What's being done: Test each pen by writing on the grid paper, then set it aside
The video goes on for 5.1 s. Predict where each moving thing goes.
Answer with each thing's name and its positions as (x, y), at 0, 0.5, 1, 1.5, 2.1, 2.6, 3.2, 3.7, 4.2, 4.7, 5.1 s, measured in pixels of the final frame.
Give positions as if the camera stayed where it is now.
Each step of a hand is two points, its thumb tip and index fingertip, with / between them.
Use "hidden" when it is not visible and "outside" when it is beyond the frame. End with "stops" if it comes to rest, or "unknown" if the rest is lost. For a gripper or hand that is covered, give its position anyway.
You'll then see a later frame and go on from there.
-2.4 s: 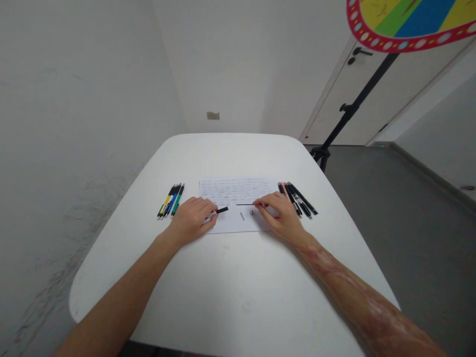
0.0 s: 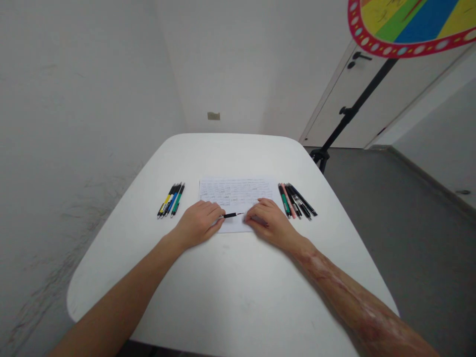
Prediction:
white pen with black grip: (225, 216) (227, 216) (233, 220) (232, 220) (229, 216) (231, 218) (231, 218) (232, 218) (234, 220) stops
left hand: (223, 218)/(223, 217) (225, 219)/(224, 218) (231, 222)/(230, 220) (231, 221)/(230, 220) (227, 219)/(227, 218) (230, 221)/(229, 220) (230, 220)/(229, 219) (230, 221)/(230, 219) (232, 222)/(232, 220) (234, 224)/(233, 222) (235, 224)/(235, 221)
right hand: (248, 219)/(246, 221) (250, 214)/(251, 215) (244, 220)/(246, 215) (246, 219)/(245, 216) (251, 212)/(250, 210) (249, 217)/(246, 215) (250, 217)/(246, 216) (247, 217)/(245, 217) (247, 216)/(248, 223) (246, 217)/(252, 227) (247, 217)/(252, 227)

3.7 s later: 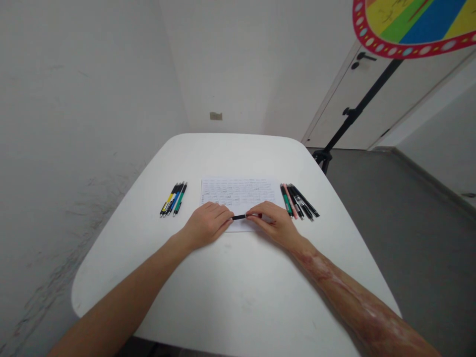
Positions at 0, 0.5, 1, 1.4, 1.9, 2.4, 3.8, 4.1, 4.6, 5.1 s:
white pen with black grip: (234, 218) (236, 219) (237, 222) (238, 221) (240, 223) (239, 221) (227, 214) (231, 209) (264, 187) (272, 192)
left hand: (232, 221)/(232, 219) (234, 222)/(234, 220) (235, 224)/(235, 221) (237, 224)/(236, 221) (238, 224)/(237, 221) (238, 224)/(237, 221) (231, 215)/(227, 213) stops
right hand: (249, 217)/(247, 217) (249, 216)/(250, 223) (248, 217)/(254, 227) (248, 217)/(254, 227) (250, 219)/(258, 230) (249, 220)/(255, 228) (247, 215)/(238, 207) (255, 216)/(233, 208) (271, 169)/(267, 195) (285, 173)/(275, 197)

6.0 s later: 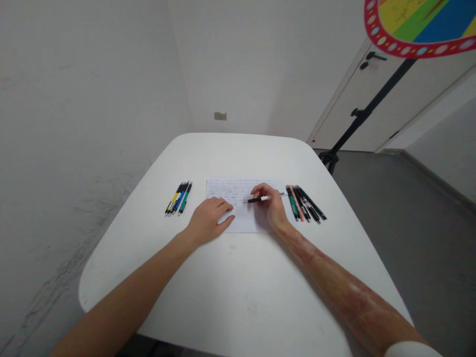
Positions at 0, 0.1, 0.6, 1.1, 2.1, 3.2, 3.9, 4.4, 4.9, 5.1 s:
white pen with black grip: (266, 197) (267, 197) (272, 202) (267, 204) (268, 203) stops
right hand: (266, 183)/(251, 195) (265, 183)/(248, 190) (255, 200)/(262, 205) (252, 201)/(257, 207) (253, 202)/(259, 206) (254, 201)/(261, 207) (256, 201)/(262, 207) (257, 201)/(263, 206) (254, 198)/(256, 201) (261, 220)/(259, 196)

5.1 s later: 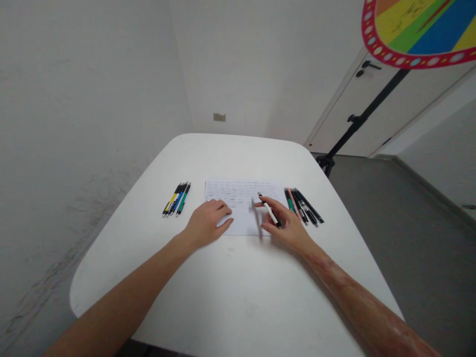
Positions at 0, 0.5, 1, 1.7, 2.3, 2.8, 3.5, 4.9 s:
white pen with black grip: (269, 209) (283, 206) (315, 196) (314, 203) stops
left hand: (232, 218)/(231, 216) (231, 219)/(231, 216) (232, 219)/(231, 215) (232, 219)/(231, 216) (232, 219)/(232, 215) (232, 219)/(231, 215) (232, 219)/(232, 215) (187, 199)/(182, 203)
right hand: (260, 223)/(258, 199) (276, 225)/(275, 191) (311, 201)/(311, 188) (309, 201)/(306, 190) (313, 203)/(311, 200) (313, 202)/(311, 200) (314, 204)/(312, 200) (267, 222)/(261, 222)

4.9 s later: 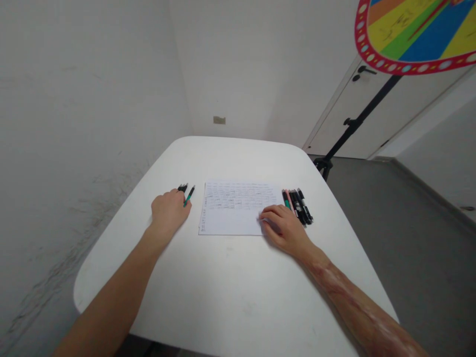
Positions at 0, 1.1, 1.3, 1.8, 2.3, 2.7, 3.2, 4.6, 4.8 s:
green pen with black grip: (187, 199) (243, 211) (241, 213) (238, 212) (238, 214) (236, 217) (235, 218) (235, 214) (233, 214)
left hand: (188, 200)/(182, 204) (240, 213)/(236, 212) (238, 215)/(236, 217) (239, 217)/(235, 214) (238, 216)/(235, 215) (237, 218)/(235, 222) (238, 221)/(236, 215) (237, 219)/(239, 215) (236, 218)/(234, 216)
right hand: (264, 222)/(258, 222) (260, 205)/(263, 220) (259, 207)/(261, 221) (256, 209)/(258, 221) (255, 212)/(254, 221) (252, 215)/(251, 221) (251, 216)/(248, 217) (253, 217)/(249, 216) (248, 219)/(245, 217)

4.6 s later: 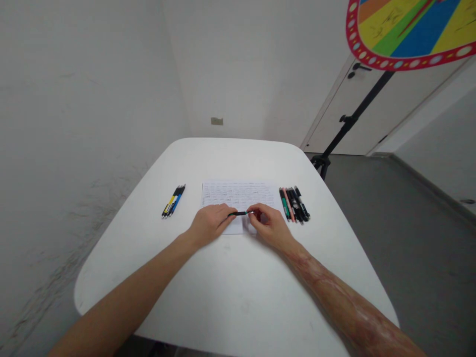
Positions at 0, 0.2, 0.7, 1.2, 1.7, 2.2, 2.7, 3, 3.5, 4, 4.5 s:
green pen with black grip: (232, 213) (230, 213) (225, 217) (222, 214) (223, 214) (224, 217) (224, 210) (219, 210) (216, 229) (219, 236) (219, 236)
silver pen tip cone: (248, 211) (245, 214) (238, 219) (247, 209) (245, 212) (246, 214) stops
thin ink refill: hidden hidden hidden (237, 214) (237, 214) (239, 218) (245, 208) (250, 206) (246, 212) stops
left hand: (234, 218)/(236, 215) (233, 217)/(232, 216) (236, 219)/(223, 222) (231, 215)/(219, 220) (233, 216)/(220, 220) (235, 219)/(223, 222) (227, 212)/(224, 212) (222, 209)/(219, 210) (220, 210)/(210, 222) (228, 214)/(225, 218) (231, 216)/(225, 218)
right hand: (250, 216)/(247, 215) (245, 218)/(242, 216) (241, 221)/(238, 220) (252, 215)/(246, 213) (250, 218)/(243, 215) (244, 220)/(243, 220) (261, 206)/(260, 210) (266, 203)/(264, 209) (262, 206)/(261, 212) (259, 207)/(258, 212) (259, 205)/(259, 208)

